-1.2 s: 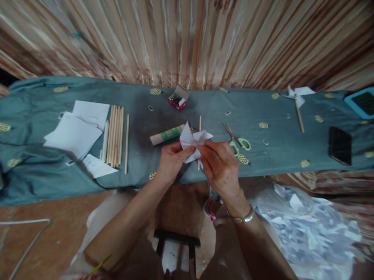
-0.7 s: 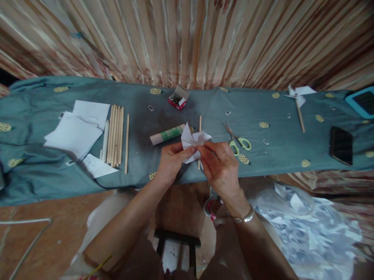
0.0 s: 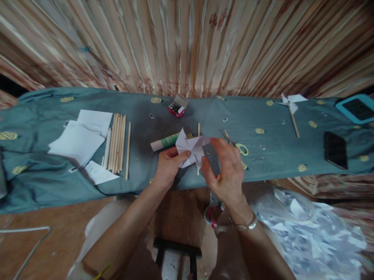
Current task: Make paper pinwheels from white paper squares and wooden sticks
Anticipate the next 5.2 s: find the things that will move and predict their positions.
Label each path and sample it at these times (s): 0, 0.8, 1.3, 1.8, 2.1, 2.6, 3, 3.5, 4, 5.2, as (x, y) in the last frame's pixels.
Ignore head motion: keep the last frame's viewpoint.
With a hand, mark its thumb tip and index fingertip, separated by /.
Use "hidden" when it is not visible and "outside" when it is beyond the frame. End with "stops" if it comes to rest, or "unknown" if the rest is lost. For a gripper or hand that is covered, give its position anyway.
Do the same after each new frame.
white paper pinwheel: (192, 149) (196, 154) (195, 153) (196, 153) (195, 154) (179, 143) (181, 144) (182, 145) (185, 148) (198, 159)
left hand: (193, 152)/(191, 150) (197, 158)/(194, 158) (196, 158)/(193, 161) (196, 158)/(194, 159) (197, 157)/(194, 157) (179, 147)/(176, 145) (180, 148)/(178, 147) (181, 149)/(179, 147) (185, 152)/(183, 150) (199, 164)/(198, 160)
right hand: (205, 159)/(210, 140) (195, 156)/(205, 141) (195, 156)/(203, 143) (196, 155)/(203, 144) (196, 155)/(202, 145) (215, 151)/(209, 149) (209, 153)/(205, 153) (204, 158)/(200, 159) (206, 159)/(202, 159) (202, 166)/(201, 167)

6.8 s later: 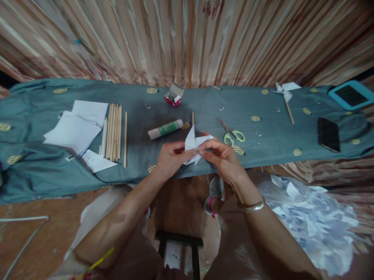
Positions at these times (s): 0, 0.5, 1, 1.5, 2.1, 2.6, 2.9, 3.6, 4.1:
white paper pinwheel: (196, 146) (192, 143) (194, 146) (192, 144) (191, 145) (191, 145) (190, 145) (185, 142) (222, 127)
small metal thumbtack: (198, 150) (195, 147) (194, 148) (192, 145) (191, 146) (190, 145) (189, 146) (185, 144) (222, 127)
left hand: (200, 152)/(197, 150) (198, 149)/(194, 145) (198, 150)/(193, 148) (195, 147)/(192, 147) (193, 147)/(190, 143) (192, 147)/(189, 143) (191, 147)/(189, 144) (189, 147)/(185, 144) (185, 143)/(187, 141)
right hand: (198, 152)/(199, 152) (196, 148)/(204, 135) (194, 148)/(198, 132) (192, 146)/(198, 131) (190, 146)/(197, 132) (190, 147)/(195, 134) (189, 147)/(194, 134) (185, 144)/(191, 131) (218, 128)/(229, 136)

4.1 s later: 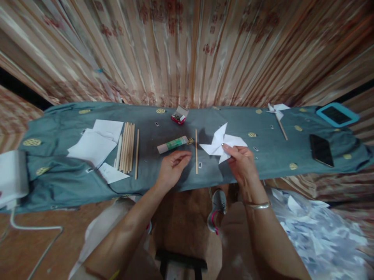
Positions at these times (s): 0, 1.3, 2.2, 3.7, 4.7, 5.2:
white paper pinwheel: (222, 145) (212, 177) (219, 174) (218, 174) (212, 167) (200, 167)
wooden stick: (196, 151) (205, 170) (207, 172) (209, 170) (196, 188) (189, 196)
small metal thumbtack: (223, 145) hidden hidden hidden (214, 165) (201, 165)
left hand: (191, 157)/(192, 155) (199, 179)/(198, 186) (199, 182)/(198, 196) (203, 181)/(199, 199) (202, 180)/(198, 196) (197, 184)/(197, 189)
right hand: (219, 146)/(229, 152) (218, 180)/(213, 173) (228, 176)/(223, 169) (227, 175)/(221, 169) (215, 166)/(216, 165) (200, 166)/(202, 162)

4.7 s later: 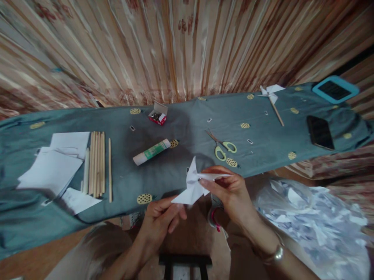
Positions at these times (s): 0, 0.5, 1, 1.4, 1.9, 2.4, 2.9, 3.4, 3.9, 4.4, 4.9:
white paper pinwheel: (196, 183) (186, 179) (183, 181) (185, 182) (185, 183) (184, 183) (183, 184) (176, 160) (180, 141) (185, 143) (187, 135)
wooden stick: (177, 214) (171, 223) (171, 229) (176, 229) (177, 228) (178, 226) (177, 229) (171, 203) (175, 180) (180, 183) (178, 171)
small metal thumbtack: (199, 180) (186, 177) (185, 179) (186, 180) (186, 181) (185, 181) (183, 184) (176, 160) (180, 140) (185, 143) (187, 134)
left hand: (186, 200)/(185, 218) (181, 204)/(185, 205) (180, 212)/(184, 206) (185, 210)/(188, 209) (185, 210)/(188, 212) (185, 209)/(188, 213) (183, 209)/(188, 212) (178, 187)/(182, 188) (184, 162)/(185, 167) (188, 164)/(189, 172) (188, 167)/(185, 167)
right hand: (200, 181)/(202, 178) (183, 180)/(188, 171) (184, 181)/(185, 173) (184, 184)/(185, 175) (186, 187)/(186, 177) (184, 187)/(185, 177) (182, 190)/(182, 179) (199, 141)/(193, 147) (187, 156)/(187, 158) (181, 167)/(186, 169) (195, 153)/(196, 161)

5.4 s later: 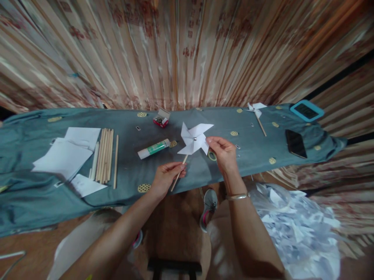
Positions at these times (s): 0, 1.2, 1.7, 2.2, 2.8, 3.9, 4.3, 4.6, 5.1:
right hand: (206, 139)/(207, 139) (194, 145)/(193, 150) (216, 135)/(215, 137) (207, 136)/(207, 143) (200, 140)/(201, 144) (216, 133)/(214, 140) (207, 136)/(208, 144) (204, 137)/(206, 145) (201, 140)/(203, 146)

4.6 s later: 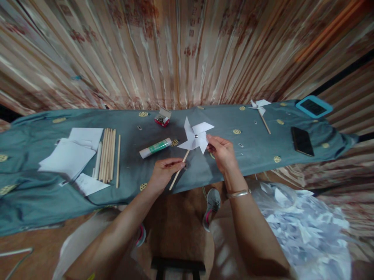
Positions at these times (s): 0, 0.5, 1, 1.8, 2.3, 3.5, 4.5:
white paper pinwheel: (196, 136) (194, 134) (193, 133) (192, 134) (194, 137) (185, 132) (192, 138)
small metal thumbtack: (196, 136) (194, 134) (193, 133) (191, 133) (194, 138) (186, 133) (192, 137)
left hand: (187, 164)/(184, 161) (187, 162)/(183, 160) (187, 162)/(183, 159) (185, 162)/(182, 160) (185, 165)/(183, 164) (180, 161)/(178, 159) (183, 165)/(180, 163)
right hand: (206, 135)/(207, 144) (202, 138)/(205, 144) (198, 140)/(199, 145) (215, 132)/(212, 144) (205, 135)/(206, 145) (192, 138)/(194, 147) (209, 130)/(207, 135)

